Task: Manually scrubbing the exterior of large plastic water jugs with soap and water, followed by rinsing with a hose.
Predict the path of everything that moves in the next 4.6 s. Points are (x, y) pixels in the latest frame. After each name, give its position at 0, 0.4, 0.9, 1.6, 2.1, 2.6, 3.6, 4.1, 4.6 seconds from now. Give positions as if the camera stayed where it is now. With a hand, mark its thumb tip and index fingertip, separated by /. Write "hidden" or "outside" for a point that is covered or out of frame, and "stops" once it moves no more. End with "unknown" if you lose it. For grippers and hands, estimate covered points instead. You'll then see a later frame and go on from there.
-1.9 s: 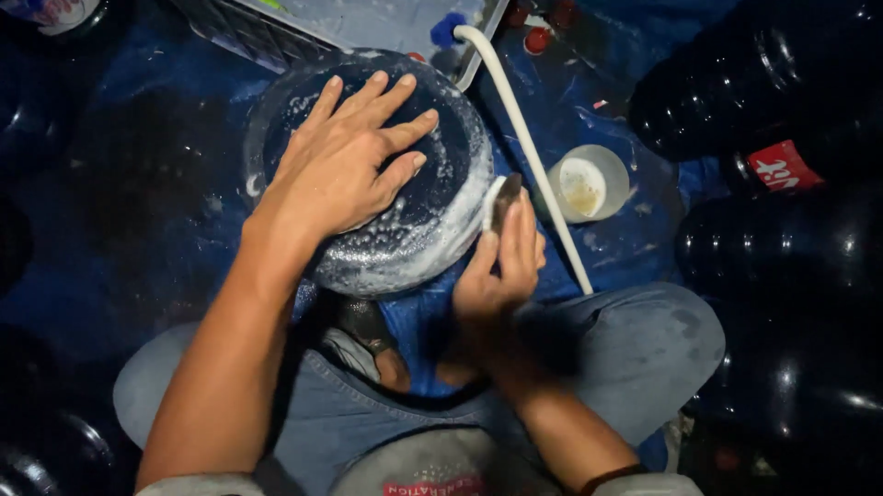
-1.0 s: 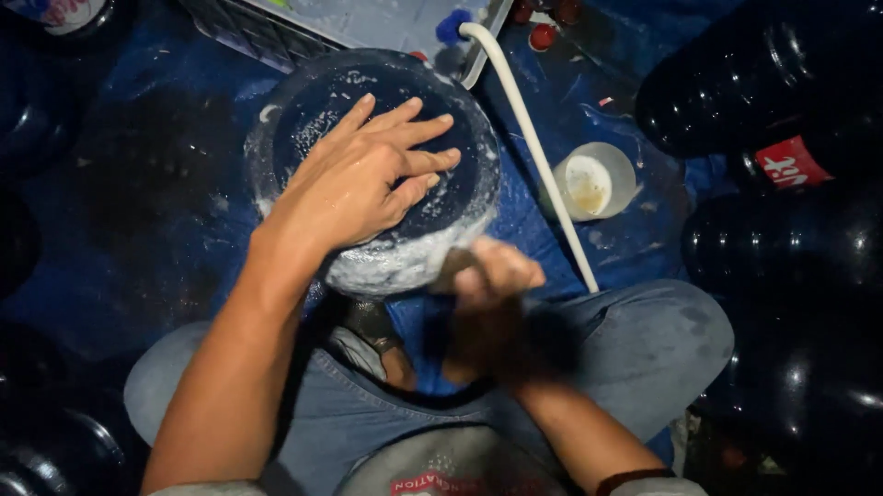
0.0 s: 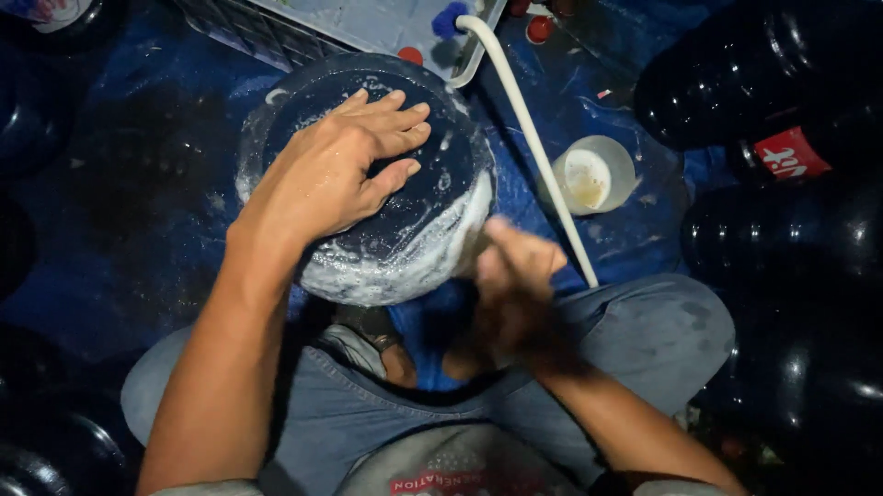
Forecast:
large blue plastic water jug: (366, 179) (361, 169) (355, 162) (362, 172) (366, 165) (373, 180) (361, 176) (351, 168) (340, 166)
dark and white scrubbing sponge: (477, 249) (493, 227) (455, 237) (498, 211) (433, 237) (480, 181) (483, 246) (443, 265) (443, 257)
left hand: (409, 173)/(422, 131) (408, 165)/(418, 122) (416, 160)/(408, 103) (416, 174)/(418, 122) (416, 177)/(435, 139) (423, 194)/(431, 150) (423, 191)/(420, 143) (412, 172)/(406, 139) (401, 186)/(392, 180)
right hand: (483, 267)/(477, 247) (485, 258)/(503, 220) (460, 258)/(458, 249) (479, 241)/(503, 208) (435, 277)/(434, 250) (512, 219)/(485, 185) (468, 275)/(494, 245) (443, 282)/(434, 280) (445, 282)/(452, 259)

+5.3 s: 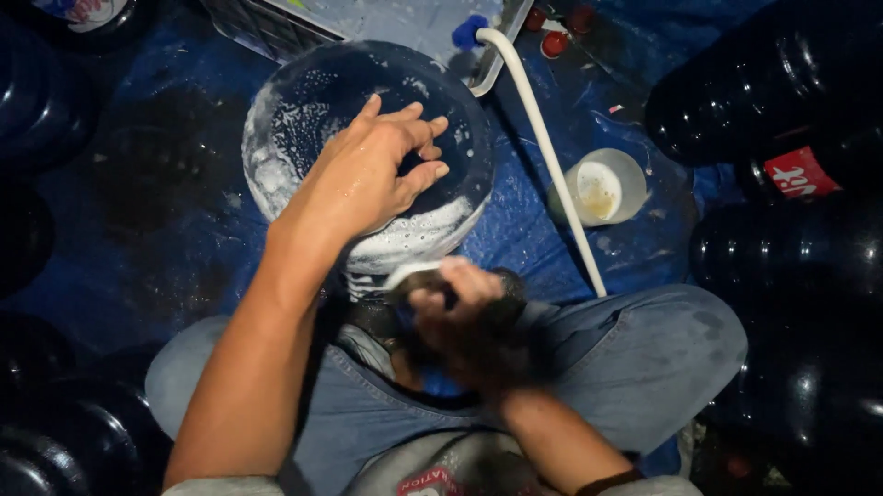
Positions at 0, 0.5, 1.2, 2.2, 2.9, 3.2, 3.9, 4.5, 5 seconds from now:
large blue plastic water jug: (368, 160) (374, 168) (381, 173) (405, 201) (361, 181) (354, 174) (355, 179) (348, 167) (354, 166)
dark and white scrubbing sponge: (417, 281) (497, 191) (509, 170) (479, 135) (501, 202) (448, 268) (470, 252) (428, 276) (493, 201)
left hand: (435, 173)/(434, 143) (438, 198)/(436, 180) (433, 180)/(437, 149) (378, 93)/(433, 55) (415, 182)/(412, 124) (408, 167)/(406, 114) (408, 167)/(405, 116) (410, 174)/(420, 137) (418, 176)/(426, 140)
right hand: (431, 290)/(443, 271) (510, 233)/(502, 190) (519, 222)/(515, 169) (511, 202)/(477, 134) (491, 250)/(504, 207) (443, 294)/(461, 269) (471, 261)/(466, 255) (441, 281)/(440, 265) (474, 246)/(487, 207)

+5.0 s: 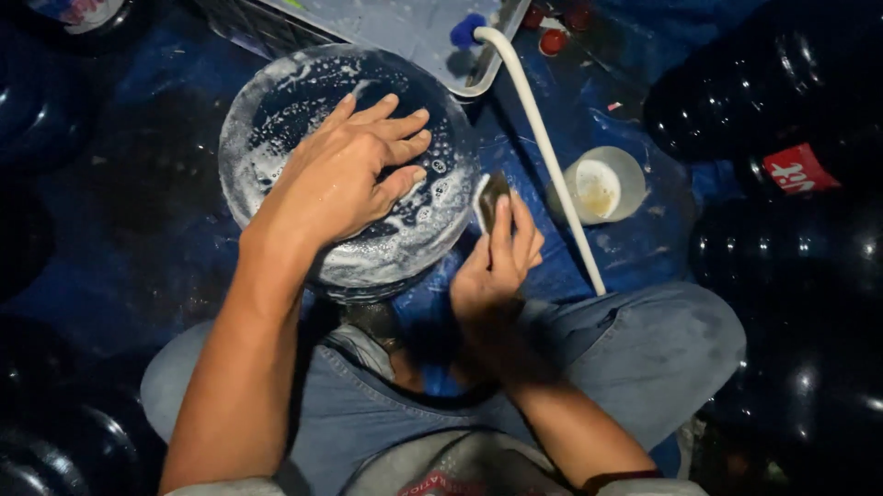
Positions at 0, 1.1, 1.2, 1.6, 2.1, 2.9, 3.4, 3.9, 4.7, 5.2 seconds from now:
dark and white scrubbing sponge: (491, 201) (484, 194) (413, 229) (408, 264) (482, 223) (452, 257) (490, 208) (407, 272) (478, 223) (419, 273)
left hand: (414, 177)/(423, 140) (411, 201)/(420, 153) (409, 200)/(421, 156) (405, 195)/(415, 134) (400, 185)/(400, 126) (395, 181)/(406, 135) (407, 190)/(417, 159) (404, 198)/(416, 170) (400, 193)/(411, 169) (392, 188)/(404, 169)
right hand: (473, 246)/(485, 207) (478, 241)/(474, 203) (440, 283)/(429, 225) (442, 301)/(414, 253) (451, 266)/(473, 236) (463, 266)/(463, 243) (480, 251)/(481, 217) (431, 276)/(413, 255) (455, 262)/(478, 225) (437, 276)/(443, 263)

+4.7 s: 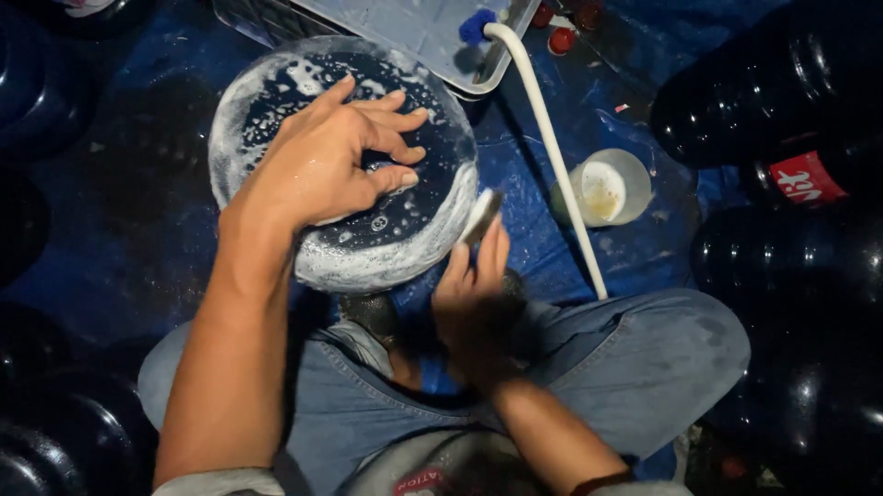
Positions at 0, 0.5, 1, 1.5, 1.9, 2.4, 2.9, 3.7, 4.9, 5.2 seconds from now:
large blue plastic water jug: (344, 163) (339, 159) (337, 164) (339, 173) (340, 168) (338, 165) (332, 149) (338, 165) (377, 198) (381, 184)
dark and white scrubbing sponge: (481, 218) (420, 266) (464, 227) (440, 189) (431, 246) (471, 235) (395, 278) (426, 264) (403, 230) (368, 242)
left hand: (403, 185)/(414, 160) (395, 180)/(407, 160) (395, 201)/(398, 197) (386, 206)/(412, 145) (386, 188)/(414, 157) (406, 182)/(416, 143) (405, 167)/(410, 134) (388, 209)/(415, 164) (322, 121)/(336, 75) (308, 108)/(323, 69)
right hand: (457, 256)/(482, 220) (439, 270)/(444, 257) (463, 245)/(464, 228) (482, 234)/(449, 190) (456, 262)/(432, 230) (442, 268)/(471, 232) (420, 280)/(412, 276) (436, 278)/(422, 251) (426, 235)/(404, 215) (391, 230)/(395, 219)

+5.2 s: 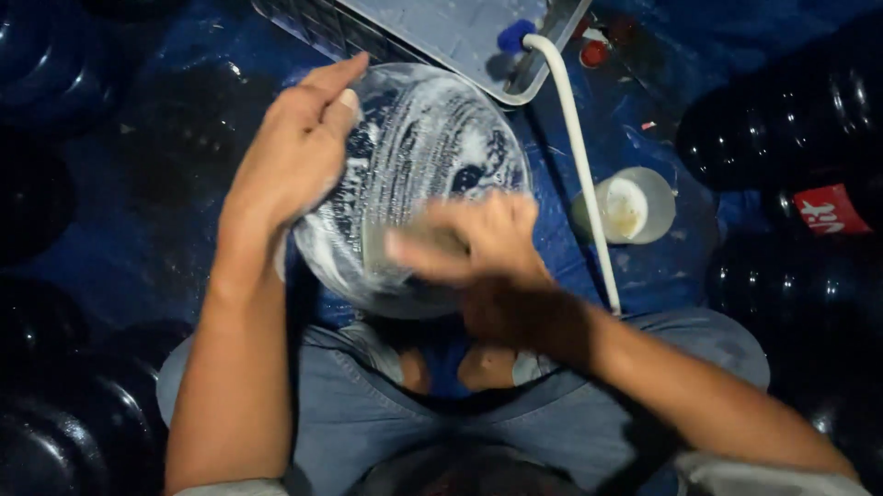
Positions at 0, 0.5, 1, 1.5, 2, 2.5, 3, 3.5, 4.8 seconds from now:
large blue plastic water jug: (411, 189) (374, 178) (408, 174) (379, 229) (344, 226) (369, 207) (443, 175) (480, 203) (399, 176)
dark and white scrubbing sponge: (397, 249) (620, 185) (622, 178) hidden hidden hidden hidden hidden hidden
lime green plastic mug: hidden hidden outside outside (335, 45) (438, 69) (483, 7) (618, 59) outside
left hand: (345, 108)/(362, 67) (297, 109)/(312, 54) (315, 129)/(318, 72) (312, 165)/(313, 118) (251, 197)/(247, 161) (289, 181)/(279, 137) (356, 165)/(344, 96) (397, 169)/(398, 109) (319, 135)/(310, 105)
right hand: (421, 238)/(423, 226) (636, 190)/(636, 170) (552, 201)/(526, 162) (481, 44)/(479, 43) (319, 34)/(324, 51) (447, 69)/(440, 76) (514, 41)/(485, 14) (606, 95)/(624, 34) (557, 23)/outside

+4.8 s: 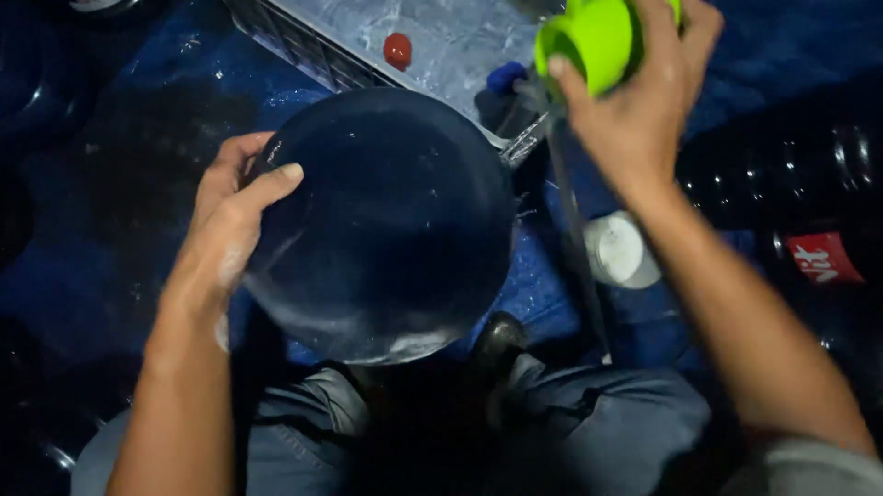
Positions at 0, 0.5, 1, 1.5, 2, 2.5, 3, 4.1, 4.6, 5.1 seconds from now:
large blue plastic water jug: (378, 225) (331, 264) (384, 234) (447, 221) (434, 195) (417, 205) (359, 268) (474, 201) (508, 180) (541, 219)
lime green plastic mug: (596, 41) (503, 38) (465, 35) (610, 169) (654, 217) (589, 92) (476, 81) (699, 268) (718, 241) (731, 221)
left hand: (288, 184)/(284, 144) (241, 211)/(223, 186) (331, 190)/(301, 142) (365, 167)/(360, 127) (337, 155)/(334, 134) (316, 182)/(303, 125) (296, 215)/(254, 193) (383, 168)/(372, 113) (375, 186)/(400, 181) (398, 238)/(399, 222)
right hand: (557, 73)/outside (467, 55)/(477, 43) (492, 69)/(475, 15) (589, 143)/(654, 67) (590, 172)/(671, 108) (564, 90)/(611, 27) (456, 88)/(455, 80) (640, 165)/(724, 120) unknown

